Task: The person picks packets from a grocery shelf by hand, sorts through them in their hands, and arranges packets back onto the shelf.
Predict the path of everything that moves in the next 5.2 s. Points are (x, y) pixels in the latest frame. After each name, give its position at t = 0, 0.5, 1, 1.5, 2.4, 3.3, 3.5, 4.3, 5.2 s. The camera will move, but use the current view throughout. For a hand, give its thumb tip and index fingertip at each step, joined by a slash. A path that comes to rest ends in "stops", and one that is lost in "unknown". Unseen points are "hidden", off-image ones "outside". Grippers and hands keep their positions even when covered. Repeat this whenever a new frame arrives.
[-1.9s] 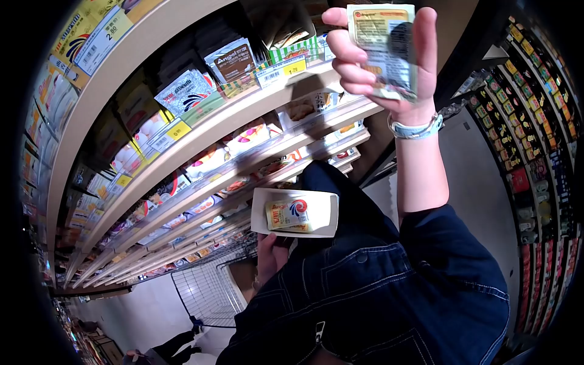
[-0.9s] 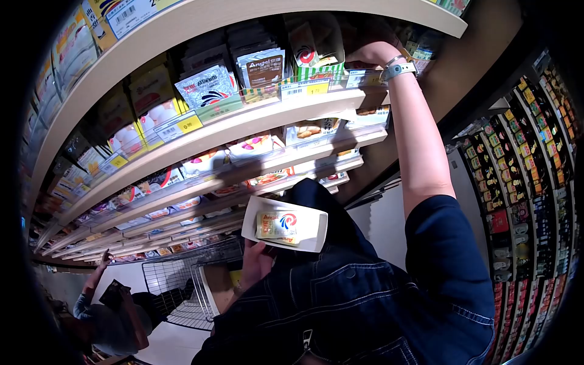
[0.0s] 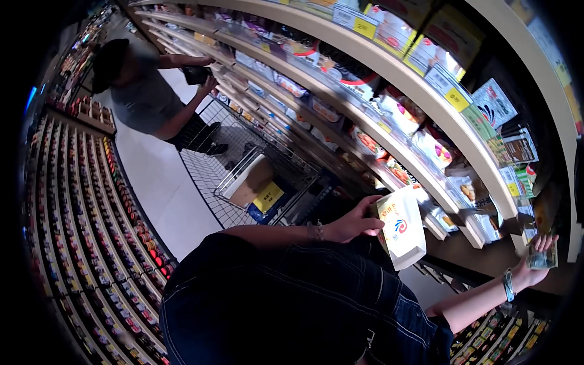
white cardboard box of yeast packets: (401, 228) (400, 228) (400, 231) (399, 231) (398, 230) (394, 225) (387, 222) stops
yellow yeast packet: (542, 255) (509, 252) (493, 235) (488, 228) (483, 227) (466, 202) (462, 196) (458, 200) (494, 196)
left hand: (382, 224)/(383, 198) (381, 225)/(382, 199) (380, 228)/(382, 202) (380, 227)/(382, 201) (377, 229)/(378, 201) (373, 226)/(370, 198) (368, 222)/(366, 195) (360, 221)/(366, 196) (357, 221)/(365, 196)
right hand: (552, 251)/(556, 234) (537, 240)/(535, 195) (527, 218)/(510, 188) (520, 211)/(497, 190) (508, 205)/(488, 192) (482, 194)/(474, 182) (477, 191)/(470, 177) (484, 185)/(470, 174) (506, 198)/(497, 189)

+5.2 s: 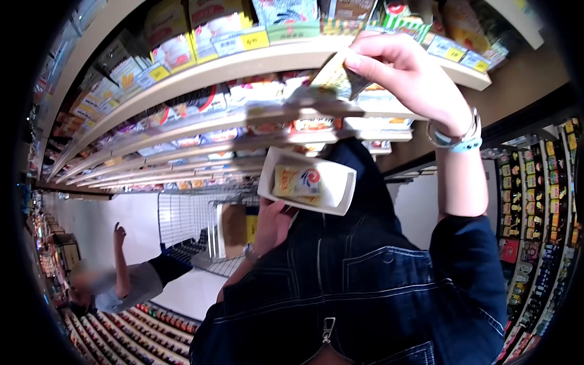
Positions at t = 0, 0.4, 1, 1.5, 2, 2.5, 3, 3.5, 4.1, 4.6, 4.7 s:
white cardboard box of yeast packets: (308, 182) (308, 180) (307, 180) (306, 177) (274, 193) (262, 206) (276, 204) (275, 210) (280, 204) (281, 201) (284, 198)
yellow yeast packet: (339, 75) outside hidden hidden hidden hidden hidden hidden hidden hidden hidden
left hand: (283, 203)/(277, 178) (284, 201)/(280, 177) (282, 201)/(278, 177) (286, 193)/(274, 171) (260, 213)/(245, 189) (253, 225)/(238, 205) (263, 222)/(247, 200) (264, 230)/(248, 207) (265, 223)/(254, 203) (264, 218)/(255, 198) (266, 216)/(257, 196)
right hand: (349, 61)/(343, 64) (473, 2)/outside (437, 2)/outside outside (183, 165)/(175, 141) (185, 200)/(174, 179) (198, 192)/(185, 170) (215, 177)/(202, 152) (249, 148)/(238, 117) (311, 82)/(307, 50) (352, 49)/(352, 21)

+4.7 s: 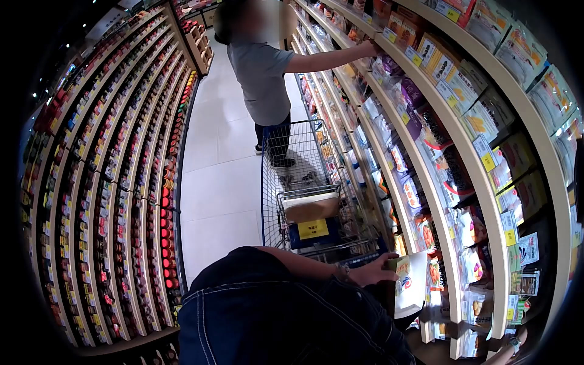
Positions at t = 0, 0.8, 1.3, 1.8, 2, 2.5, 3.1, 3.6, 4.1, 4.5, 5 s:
white cardboard box of yeast packets: (410, 285) (416, 280) (412, 272) (429, 260) (435, 253) (435, 263) (429, 267) (427, 270) stops
yellow yeast packet: hidden (502, 311) (456, 292) (488, 241) (494, 243) (507, 261) (527, 297) (523, 302) (514, 312) (519, 311) (509, 313)
left hand: (398, 277)/(399, 258) (404, 274)/(408, 253) (400, 273)/(401, 252) (415, 257)/(420, 235) (415, 249)/(423, 227) (416, 257)/(424, 240) (413, 257)/(421, 245) (411, 262)/(420, 247) (409, 258)/(418, 246) (407, 256)/(416, 245) (410, 261)/(419, 248)
right hand: (510, 298)/(522, 289) (508, 317)/(529, 299) (467, 298)/(482, 288) (497, 249)/(525, 221) (505, 247)/(521, 214) (522, 254)/(528, 234) (545, 287)/(537, 290) (541, 282)/(525, 292) (533, 286)/(519, 295) (535, 289)/(518, 298) (526, 294)/(510, 299)

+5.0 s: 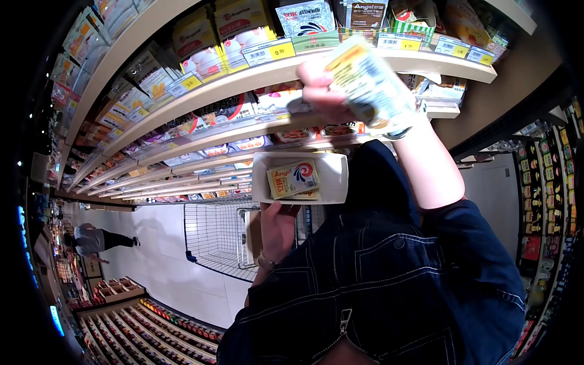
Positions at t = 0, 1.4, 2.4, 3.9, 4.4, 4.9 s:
white cardboard box of yeast packets: (300, 178) (327, 174) (335, 175) (347, 177) (343, 173) (336, 170)
yellow yeast packet: (370, 85) (332, 179) (339, 181) (351, 180) hidden hidden
yellow yeast packet: hidden (446, 11) (529, 98) (376, 129) (351, 170) (344, 167)
left hand: (277, 204)/(273, 182) (301, 193)/(300, 172) (307, 192)/(312, 173) (321, 191)/(322, 169) (319, 189)/(316, 167) (312, 188)/(309, 167)
right hand: (335, 47)/(341, 82) (451, 21)/(454, 19) (537, 71)/(533, 99) (393, 115)/(390, 122) (446, 20)/(447, 13) (477, 24)/(473, 24)

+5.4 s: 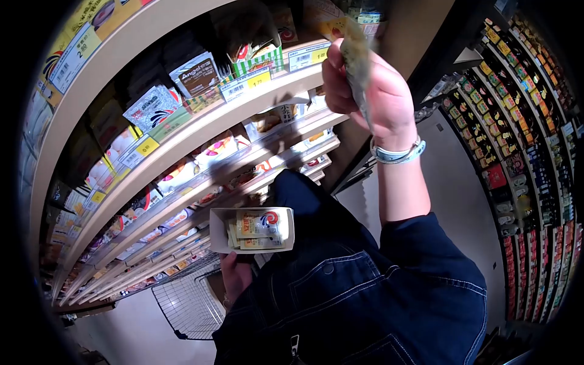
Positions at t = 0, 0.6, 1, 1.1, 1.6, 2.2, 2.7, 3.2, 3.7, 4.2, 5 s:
yellow yeast packet: (356, 68) (371, 76) (353, 91) (336, 99) (312, 102) (246, 234) (246, 232) (246, 235) (251, 236) (251, 235) hidden
yellow yeast packet: hidden hidden hidden hidden hidden hidden hidden (350, 17) (365, 69) (250, 166) (264, 231)
right hand: (357, 48)/(340, 60) (364, 52)/(329, 57) (412, 63)/(289, 69) (392, 53)/(267, 94) (329, 42)/(245, 122) (249, 102)/(253, 99) (284, 32)/(293, 20) (352, 18)/(342, 21) (357, 47)/(349, 87) (243, 149)/(267, 166) (268, 27)/(264, 12)

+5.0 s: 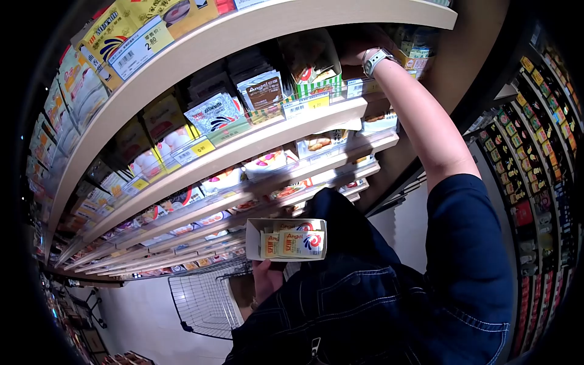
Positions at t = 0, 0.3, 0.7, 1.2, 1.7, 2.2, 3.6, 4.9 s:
white cardboard box of yeast packets: (287, 239) (284, 242) (290, 243) (290, 248) (289, 244) (287, 243) (289, 252) (299, 229)
yellow yeast packet: hidden (372, 46) (385, 78) (285, 241) (291, 250) (287, 250) hidden hidden
yellow yeast packet: hidden hidden hidden hidden hidden (357, 45) (283, 258) (297, 236)
left hand: (269, 262)/(264, 242) (266, 264)/(263, 244) (271, 265)/(267, 245) (274, 268)/(268, 246) (273, 267)/(267, 246) (270, 266)/(264, 246) (271, 274)/(271, 253) (278, 246)/(277, 229)
right hand: (327, 51)/(322, 35) (383, 58)/(378, 45) (412, 93)/(400, 63) (308, 234)/(289, 221) (330, 42)/(328, 35) (362, 40)/(361, 34) (312, 178)/(302, 165) (360, 53)/(356, 43)

